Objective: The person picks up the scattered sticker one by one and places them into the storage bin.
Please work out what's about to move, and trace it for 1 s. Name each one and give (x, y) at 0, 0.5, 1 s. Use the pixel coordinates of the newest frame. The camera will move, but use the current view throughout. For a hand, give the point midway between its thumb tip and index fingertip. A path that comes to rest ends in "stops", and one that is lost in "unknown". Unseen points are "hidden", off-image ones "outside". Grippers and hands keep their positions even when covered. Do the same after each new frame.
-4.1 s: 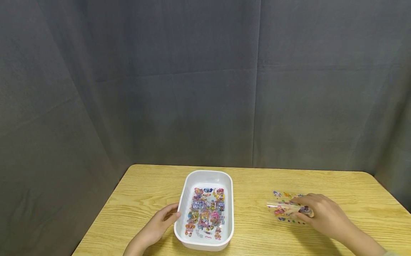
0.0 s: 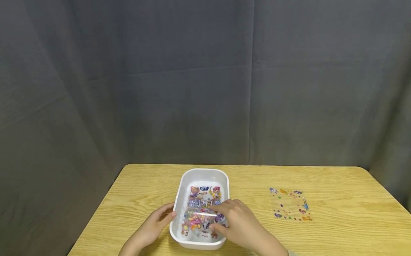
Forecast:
right hand: (211, 212) (209, 211) (220, 202)

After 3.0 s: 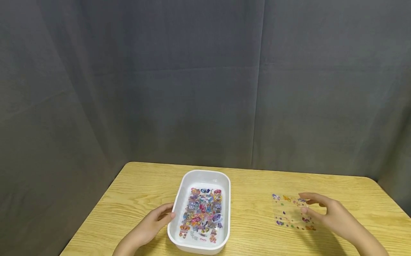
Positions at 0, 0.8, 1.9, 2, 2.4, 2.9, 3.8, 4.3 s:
right hand: (294, 197) (300, 200) (297, 207) (296, 208) (297, 209) (297, 210) (292, 208) (292, 211)

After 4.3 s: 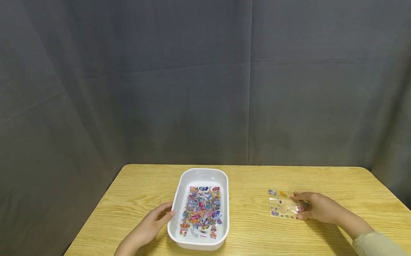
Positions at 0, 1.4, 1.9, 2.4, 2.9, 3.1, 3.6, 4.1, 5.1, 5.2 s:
clear sticker sheet with small colorful stickers: (288, 204) (274, 195) (263, 193) (249, 189) (231, 192) (225, 194) (213, 201) (208, 208) (204, 224) (204, 224)
right hand: (289, 204) (275, 194) (266, 193) (253, 188) (237, 190) (231, 192) (219, 197) (213, 203) (206, 213) (206, 215)

